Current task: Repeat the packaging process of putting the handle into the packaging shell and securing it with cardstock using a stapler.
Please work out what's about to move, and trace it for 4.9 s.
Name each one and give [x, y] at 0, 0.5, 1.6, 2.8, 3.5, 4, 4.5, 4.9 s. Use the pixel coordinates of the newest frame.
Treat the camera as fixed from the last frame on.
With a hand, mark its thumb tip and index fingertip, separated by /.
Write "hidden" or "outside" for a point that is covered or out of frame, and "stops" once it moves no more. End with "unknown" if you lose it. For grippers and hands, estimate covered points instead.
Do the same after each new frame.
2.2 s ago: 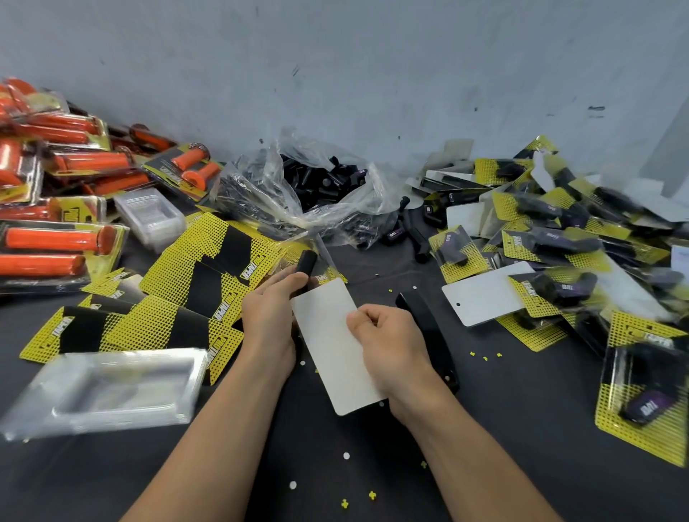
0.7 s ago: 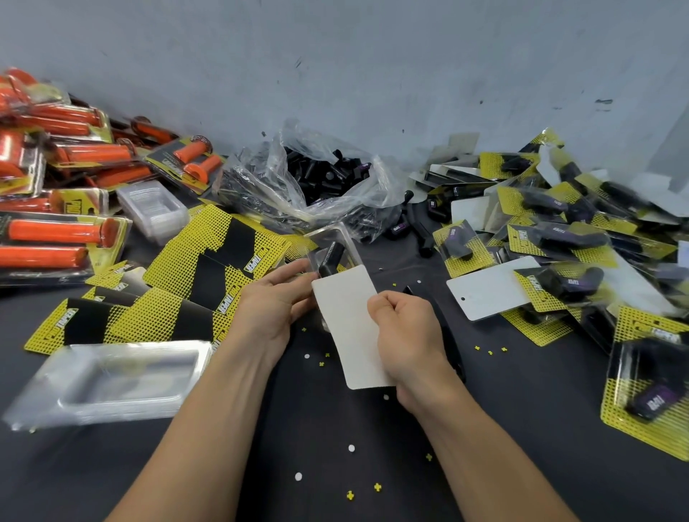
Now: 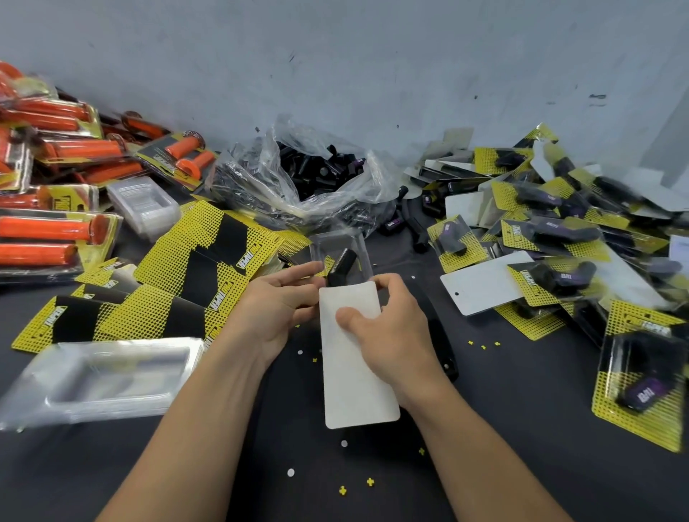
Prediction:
yellow and black backing card with white back: [357, 355] [364, 364] [364, 353] [364, 335] [364, 323] [366, 322] [361, 328] [360, 337]
clear blister shell: [342, 260] [338, 270] [345, 267] [361, 253] [357, 244] [354, 238] [360, 249] [356, 257]
black and purple handle: [341, 268] [341, 279] [346, 272] [362, 257] hidden hidden [363, 255] [355, 262]
left hand: [323, 298]/[325, 271] [323, 314]/[331, 287] [330, 317]/[332, 275] [345, 315]/[349, 255] [332, 272]/[336, 245] [340, 264]/[333, 232] [344, 288]/[341, 278] [331, 297]/[325, 269]
right hand: [339, 308]/[365, 286] [350, 314]/[359, 268] [365, 301]/[367, 267] [372, 285]/[370, 276] [367, 285]/[348, 278] [366, 281]/[347, 271] [377, 289]/[362, 277] [377, 293]/[360, 286]

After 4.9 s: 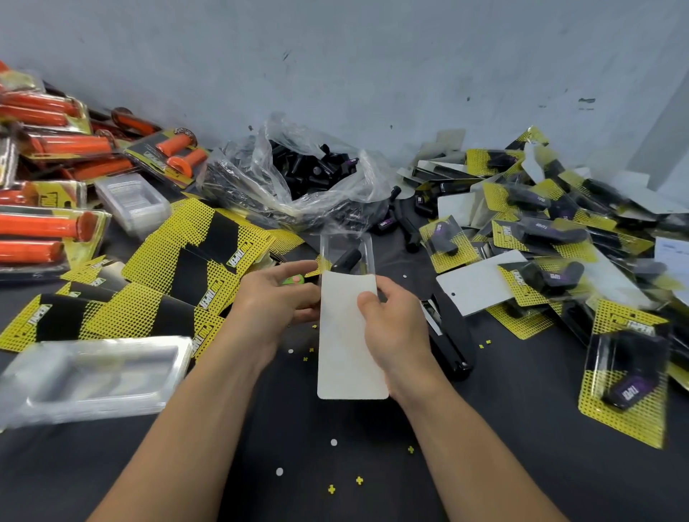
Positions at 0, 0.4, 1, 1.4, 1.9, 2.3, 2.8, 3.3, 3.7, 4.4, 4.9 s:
yellow and black backing card with white back: [351, 336] [331, 345] [331, 334] [337, 340] [352, 320] [335, 305] [321, 299] [337, 279] [311, 300] [339, 280] [333, 283]
clear blister shell: [348, 256] [334, 259] [331, 252] [340, 255] [344, 247] [321, 241] [333, 251] [345, 262] [312, 294] [337, 279] [332, 282]
black and purple handle: [347, 262] [336, 268] [333, 259] [340, 261] [348, 253] hidden hidden hidden [315, 286] [333, 270] [333, 275]
black stapler: [445, 334] [445, 334] [445, 334] [445, 334] [445, 334] [445, 334] [445, 334] [445, 334] [445, 334] [445, 334] [427, 330]
left hand: [323, 296]/[317, 268] [311, 295]/[309, 281] [309, 284]/[309, 268] [316, 295]/[314, 260] [330, 296]/[328, 266] [302, 268]/[304, 275] [295, 259]/[294, 260] [328, 261]/[291, 237] [325, 295]/[335, 265] [334, 274]/[341, 268] [339, 287]/[324, 268]
right hand: [368, 292]/[352, 285] [346, 308]/[337, 288] [345, 314]/[348, 273] [342, 317]/[356, 275] [357, 289]/[368, 301] [341, 326]/[345, 300] [333, 309]/[343, 330] [349, 291]/[383, 315] [316, 308]/[346, 322] [348, 344]/[350, 337] [433, 306]/[456, 318]

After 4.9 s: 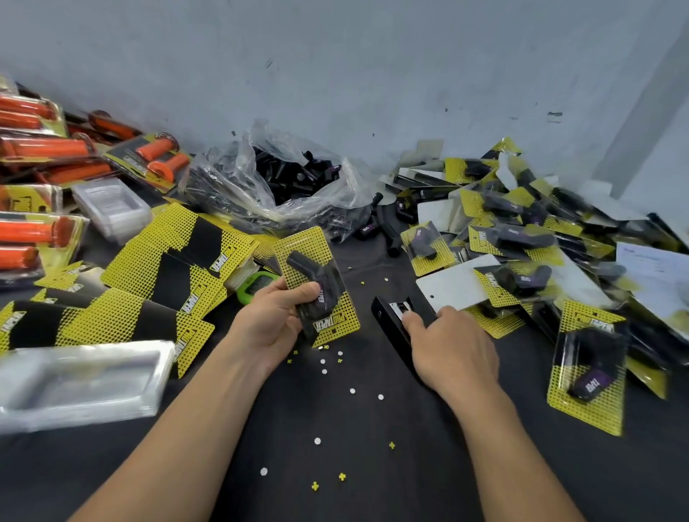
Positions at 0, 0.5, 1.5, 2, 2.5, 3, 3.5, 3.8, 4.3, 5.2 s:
yellow and black backing card with white back: [317, 287] [307, 279] [303, 263] [311, 261] [310, 261] [312, 263] [298, 272] [315, 280] [325, 299] [510, 244]
clear blister shell: [315, 286] [306, 279] [300, 266] [308, 265] [307, 265] [309, 268] [295, 272] [314, 279] [320, 301] [513, 242]
black and purple handle: [317, 280] [306, 272] [297, 263] [305, 265] [304, 264] [307, 266] [291, 267] [311, 271] [315, 295] [517, 241]
black stapler: [405, 332] [386, 313] [352, 331] [349, 325] [345, 323] [347, 327] [389, 323] [396, 307] [404, 317] [404, 317]
left hand: [323, 292]/[308, 273] [307, 281]/[297, 268] [298, 269]/[304, 248] [308, 274]/[315, 256] [306, 274]/[312, 255] [310, 275]/[318, 260] [295, 267]/[301, 260] [312, 277]/[313, 267] [290, 258]/[307, 252] [326, 300]/[332, 287]
right hand: [413, 309]/[435, 320] [396, 317]/[397, 286] [344, 372]/[348, 324] [337, 359]/[345, 318] [333, 354]/[343, 316] [336, 346]/[347, 317] [364, 313]/[362, 313] [388, 299]/[394, 292] [348, 328]/[349, 326] [409, 273]/[395, 285]

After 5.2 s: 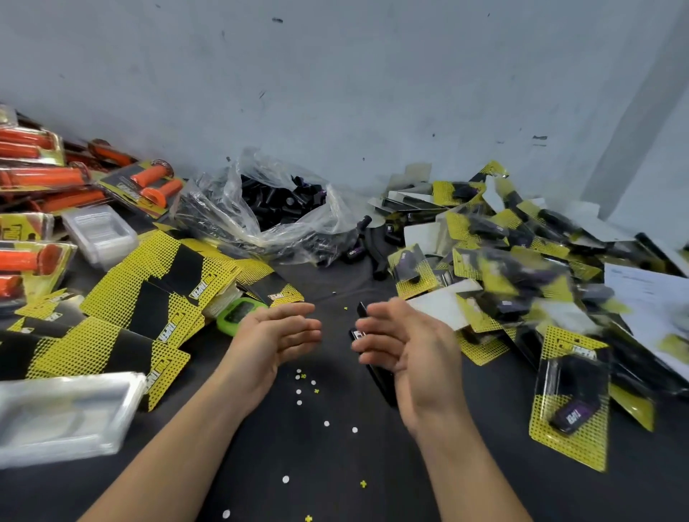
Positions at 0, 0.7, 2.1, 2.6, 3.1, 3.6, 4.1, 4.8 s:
clear blister shell: hidden hidden [38, 381] [41, 207] [233, 270] [265, 295] [268, 300] [255, 314]
yellow and black backing card with white back: hidden hidden [235, 338] [236, 351] [293, 371] [335, 313] [344, 302] [319, 319]
yellow and black backing card: hidden hidden [151, 358] [193, 351] [271, 358] stops
left hand: [304, 327]/[311, 313] [269, 332]/[293, 309] [7, 362]/[7, 360] [65, 268]/[40, 271] [247, 305]/[252, 269] [274, 319]/[276, 273] [242, 266]/[290, 277] [244, 266]/[286, 284]
right hand: [382, 301]/[368, 312] [291, 372]/[284, 354] [258, 364]/[239, 366] [272, 350]/[254, 337] [313, 385]/[291, 349] [349, 353]/[352, 362] [351, 344]/[339, 339] [318, 366]/[314, 367]

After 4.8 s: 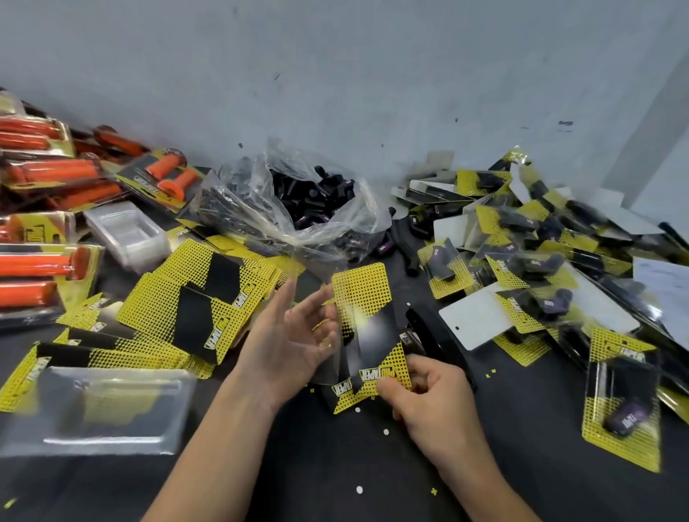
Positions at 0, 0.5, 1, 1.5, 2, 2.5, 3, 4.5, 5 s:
clear blister shell: [309, 323] [305, 323] [291, 315] [299, 295] [312, 302] [317, 298] [335, 304] [330, 315] [316, 283]
yellow and black backing card with white back: [371, 326] [379, 326] [397, 330] [390, 342] [390, 342] [390, 342] [390, 342] [391, 323] [324, 348]
black and purple handle: hidden hidden hidden hidden hidden [313, 223] [372, 277] [318, 288] [301, 276]
left hand: [296, 275]/[337, 291] [288, 279]/[336, 291] [272, 278]/[321, 284] [279, 267]/[315, 268] [293, 271]/[319, 267] [294, 270]/[325, 270] [308, 263]/[347, 274] [321, 291]/[331, 285] [313, 289]/[322, 290]
right hand: [379, 377]/[374, 377] [392, 382]/[396, 397] [408, 348]/[420, 406] [356, 239]/[339, 229] [342, 258]/[339, 256] [333, 232]/[323, 230] [387, 286]/[386, 280] [380, 317]/[400, 301] [318, 393]/[337, 385]

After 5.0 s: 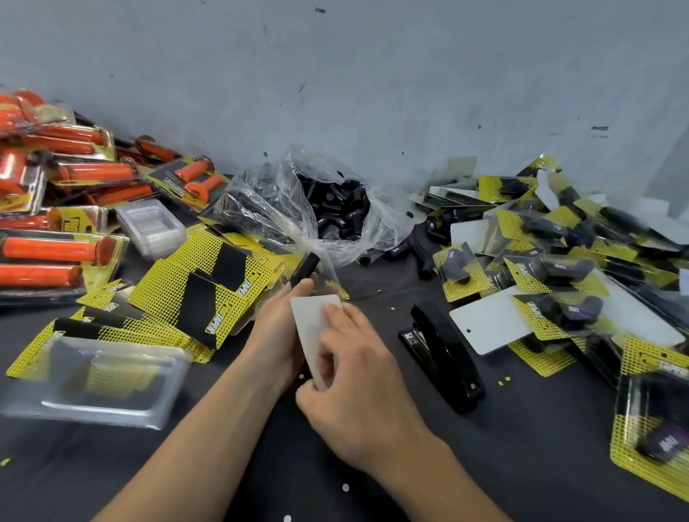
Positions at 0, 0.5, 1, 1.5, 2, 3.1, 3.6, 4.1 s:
clear blister shell: [320, 277] [311, 276] [314, 273] [341, 271] [342, 282] [337, 285] [347, 281] [348, 278]
yellow and black backing card with white back: [317, 336] [321, 336] [329, 351] [355, 360] [360, 368] [362, 373] [366, 363] [363, 362]
black and purple handle: [305, 269] [298, 267] [304, 267] [330, 268] [331, 284] [336, 292] [347, 289] [348, 287]
left hand: [315, 282]/[327, 285] [303, 280]/[317, 280] [311, 283]/[319, 280] [323, 281]/[326, 270] [318, 292]/[315, 281] [316, 289]/[306, 272] [328, 323]/[326, 284] [333, 331]/[334, 269]
right hand: [309, 383]/[328, 375] [306, 378]/[314, 323] [299, 363]/[321, 313] [357, 325]/[359, 327] [360, 335]/[356, 339] [367, 343]/[358, 347] [373, 331]/[378, 349] [371, 323]/[381, 350]

